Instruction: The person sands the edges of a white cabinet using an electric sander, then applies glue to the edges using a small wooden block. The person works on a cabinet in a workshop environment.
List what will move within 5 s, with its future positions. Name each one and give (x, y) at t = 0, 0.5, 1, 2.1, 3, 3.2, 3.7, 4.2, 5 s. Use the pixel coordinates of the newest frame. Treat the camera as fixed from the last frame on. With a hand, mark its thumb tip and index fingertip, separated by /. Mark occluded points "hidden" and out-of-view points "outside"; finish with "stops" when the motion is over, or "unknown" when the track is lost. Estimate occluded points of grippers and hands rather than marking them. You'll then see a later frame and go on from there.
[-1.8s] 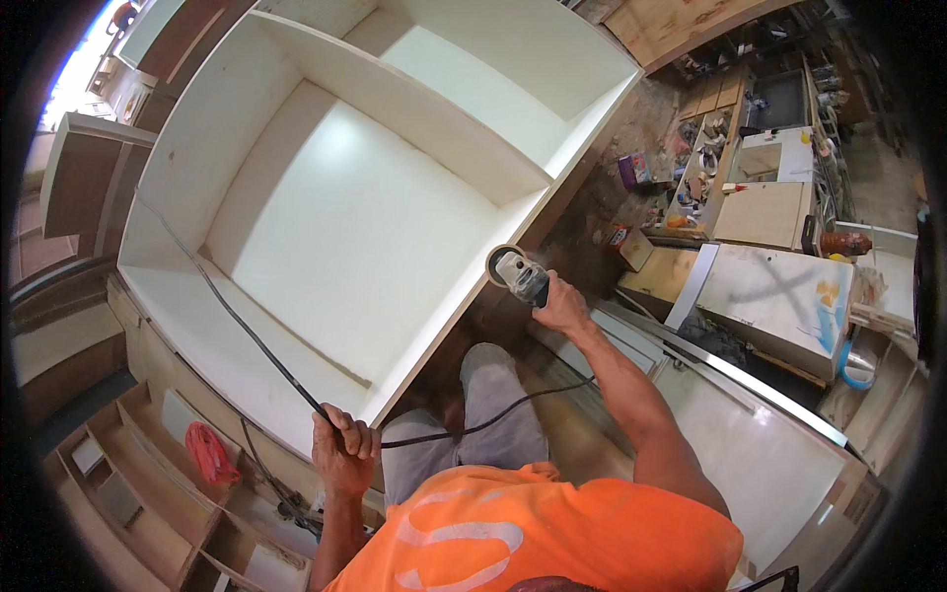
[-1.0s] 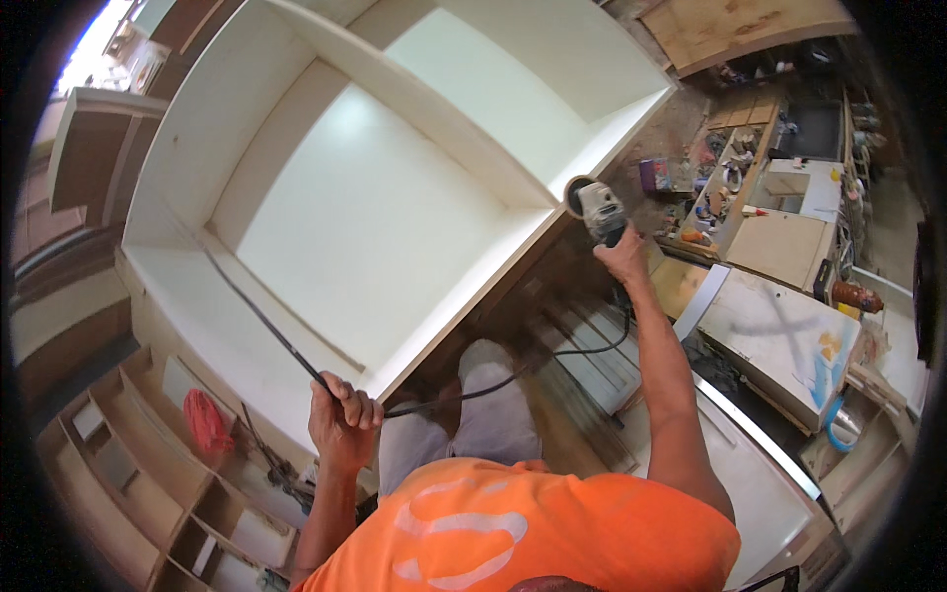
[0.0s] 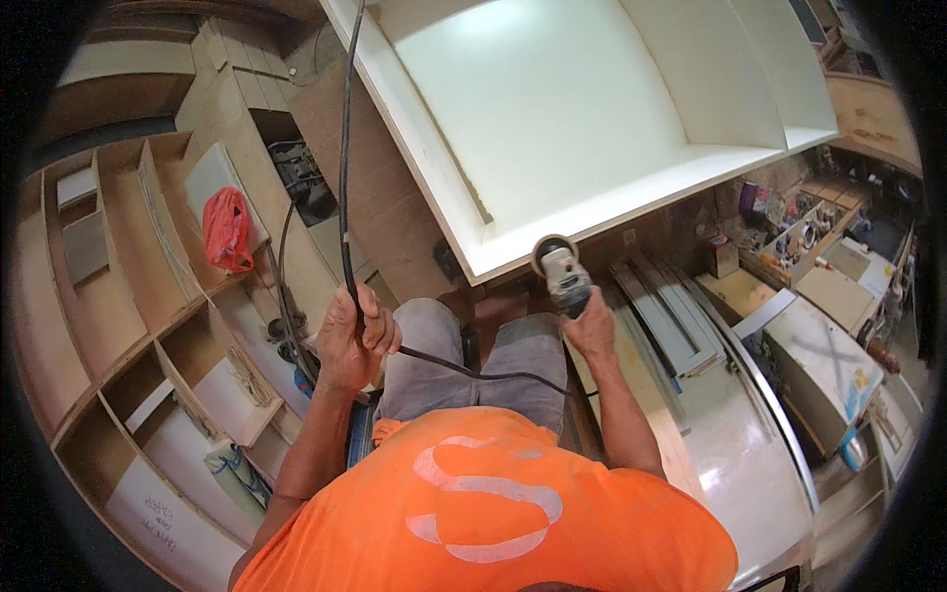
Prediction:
electric disc sander (angle grinder): (565, 278) (514, 304) (535, 289) (649, 240) (773, 187) (788, 185) (787, 229) (776, 181) (776, 187)
black power cord: (352, 289) (330, 291) (354, 289) (529, 245) (666, 190) (674, 189) (654, 187) (630, 133) (708, 80)
left hand: (331, 296)/(369, 315) (316, 286)/(344, 306) (337, 284)/(368, 306) (515, 235)/(539, 266) (669, 188)/(668, 215) (671, 183)/(679, 212) (651, 185)/(657, 211) (633, 133)/(632, 155) (713, 83)/(709, 104)
right hand: (564, 316)/(585, 293) (512, 338)/(532, 317) (538, 323)/(558, 302) (651, 274)/(668, 255) (772, 208)/(782, 198) (783, 201)/(795, 194) (780, 222)/(783, 231) (767, 171)/(774, 189) (771, 179)/(775, 197)

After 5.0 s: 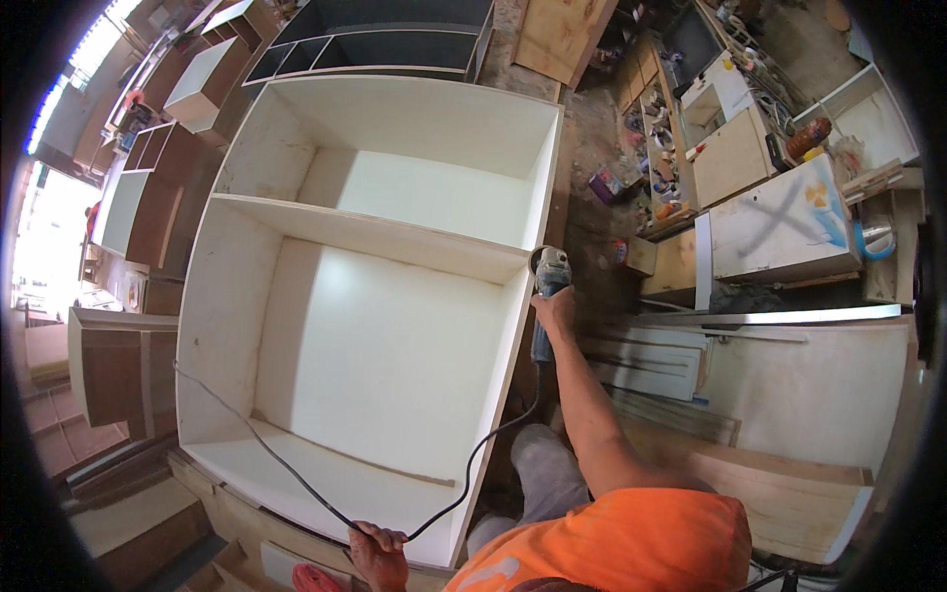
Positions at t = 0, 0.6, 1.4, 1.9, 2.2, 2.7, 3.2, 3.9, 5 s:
electric disc sander (angle grinder): (550, 289) (533, 267) (622, 164) (529, 131) (529, 137) (549, 189) (494, 191) (503, 196) (464, 199)
black power cord: (354, 527) (357, 534) (389, 506) (430, 369) (444, 319) (416, 272) (428, 289) (435, 294) (442, 299)
left hand: (355, 532)/(370, 531) (349, 540)/(369, 537) (381, 513)/(400, 505) (428, 381)/(449, 363) (443, 331)/(467, 306) (422, 284)/(442, 254) (434, 301)/(452, 272) (438, 304)/(457, 277) (446, 306)/(469, 283)
right hand: (537, 296)/(561, 291) (523, 284)/(547, 267) (619, 193)/(620, 169) (555, 143)/(533, 123) (557, 131)/(532, 121) (564, 159)/(537, 164) (523, 166)/(494, 168) (530, 171)/(498, 175) (485, 173)/(462, 177)

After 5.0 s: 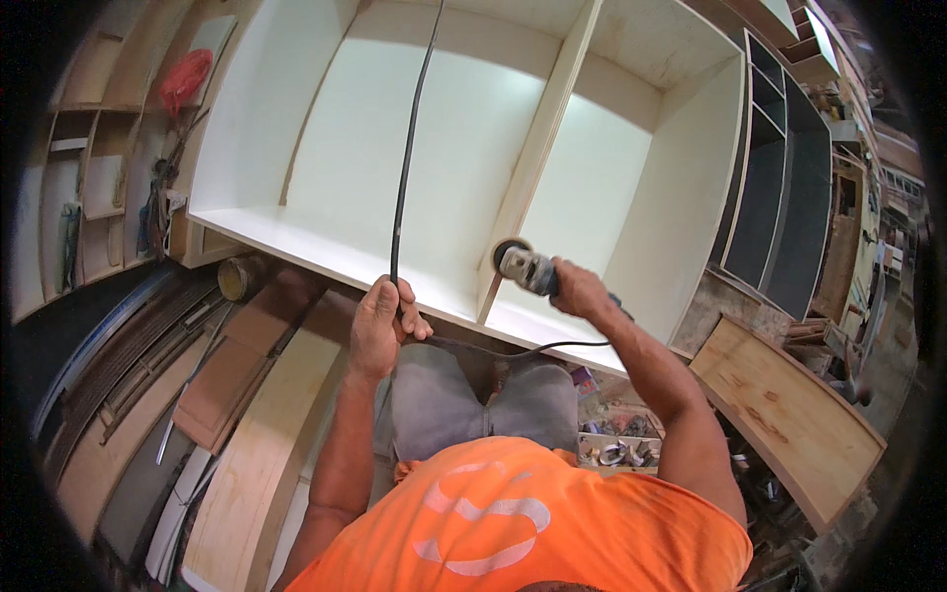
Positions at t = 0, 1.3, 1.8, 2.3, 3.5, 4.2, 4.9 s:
electric disc sander (angle grinder): (534, 272) (663, 398) (548, 303) (515, 270) (222, 209) (140, 196) (186, 87)
black power cord: (394, 275) (425, 255) (253, 262) (251, 289) (118, 201) (102, 145) (108, 48)
left hand: (382, 282)/(409, 298) (427, 276)/(436, 274) (263, 271)/(266, 269) (254, 297)/(262, 304) (115, 208)/(123, 209) (98, 153)/(103, 156) (103, 56)/(106, 56)
right hand: (557, 297)/(557, 274) (699, 384)/(673, 371) (580, 289)/(555, 263) (544, 258)/(522, 222) (220, 205)/(227, 182) (132, 189)/(149, 172) (186, 78)/(198, 72)

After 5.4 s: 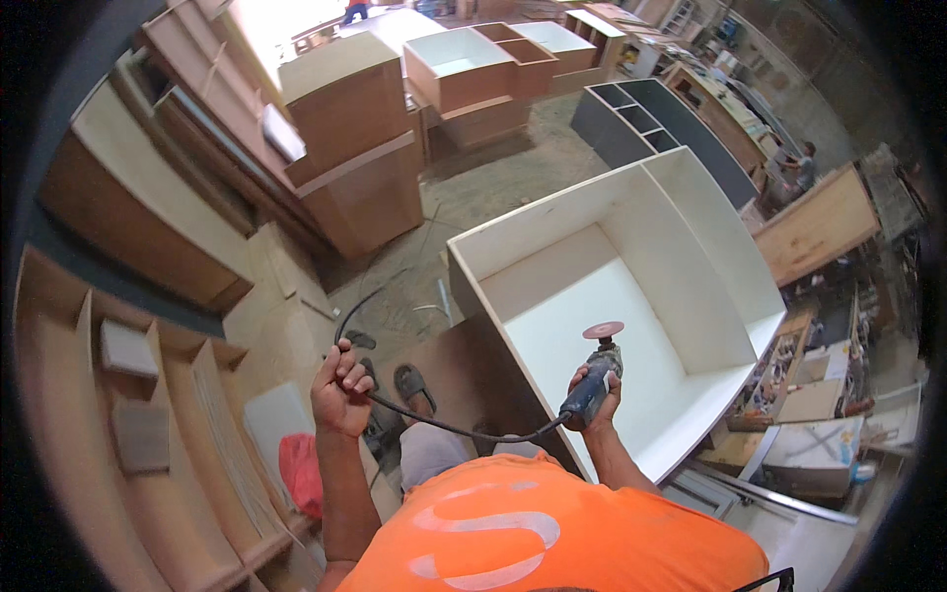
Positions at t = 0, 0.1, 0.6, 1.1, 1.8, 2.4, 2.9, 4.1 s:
electric disc sander (angle grinder): (592, 386) (590, 387) (597, 401) (583, 395) (553, 427) (491, 407) (454, 393) (470, 377)
black power cord: (339, 339) (348, 329) (389, 372) (444, 455) (469, 454) (422, 419) (425, 412) (446, 348)
left hand: (326, 350)/(340, 347) (334, 328)/(345, 328) (407, 394)/(412, 384) (479, 496)/(480, 502) (513, 443)/(523, 443) (424, 429)/(440, 422) (407, 394)/(416, 392) (429, 343)/(439, 349)
right hand: (613, 372)/(588, 366) (615, 372)/(591, 363) (624, 389)/(594, 379) (600, 374)/(568, 379) (534, 472)/(526, 486) (424, 390)/(423, 411) (440, 418)/(453, 424) (622, 535)/(622, 537)

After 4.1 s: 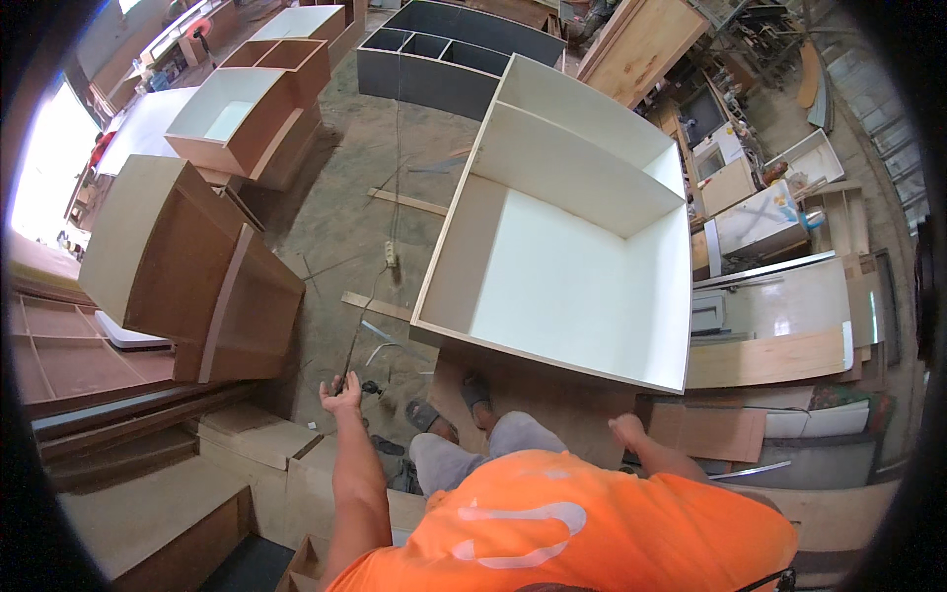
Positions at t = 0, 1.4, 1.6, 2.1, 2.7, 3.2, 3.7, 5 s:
electric disc sander (angle grinder): (370, 388) (379, 353) (390, 371) (390, 371) (390, 371) (390, 371) (390, 371) hidden
black power cord: (348, 367) (378, 384) (343, 377) (343, 377) (343, 377) (343, 377) (343, 377) hidden
left hand: (318, 384)/(330, 382) (377, 386)/(383, 394) (385, 404)/(393, 415) outside unknown
right hand: (609, 430)/(612, 431) (603, 453)/(602, 455) (589, 442)/(587, 442) (528, 360)/(538, 359) (567, 361)/(571, 362) (580, 382)/(584, 382) (595, 417)/(599, 417) (595, 508)/(583, 516)

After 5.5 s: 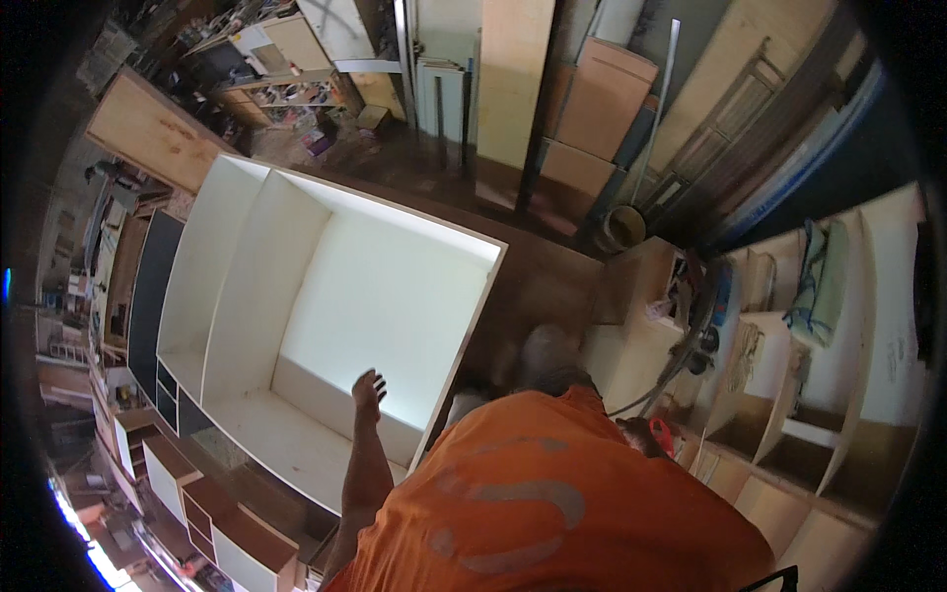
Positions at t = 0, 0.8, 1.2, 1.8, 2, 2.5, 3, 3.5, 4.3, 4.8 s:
left hand: (374, 373)/(376, 370) (483, 296)/(487, 298) (488, 320)/(486, 322) (361, 232)/(366, 233) (319, 228)/(322, 230) (310, 233)/(316, 240) (292, 228)/(298, 233) (235, 212)/(242, 215) (217, 185)/(222, 189) (189, 181)/(195, 186)
right hand: (611, 423)/(614, 427) (678, 238)/(675, 245) (624, 172)/(626, 179) (503, 109)/(510, 114) (477, 106)/(485, 111) (419, 103)/(427, 106) (354, 72)/(362, 75) (348, 87)/(355, 86) (269, 83)/(275, 78) (228, 90)/(233, 88)

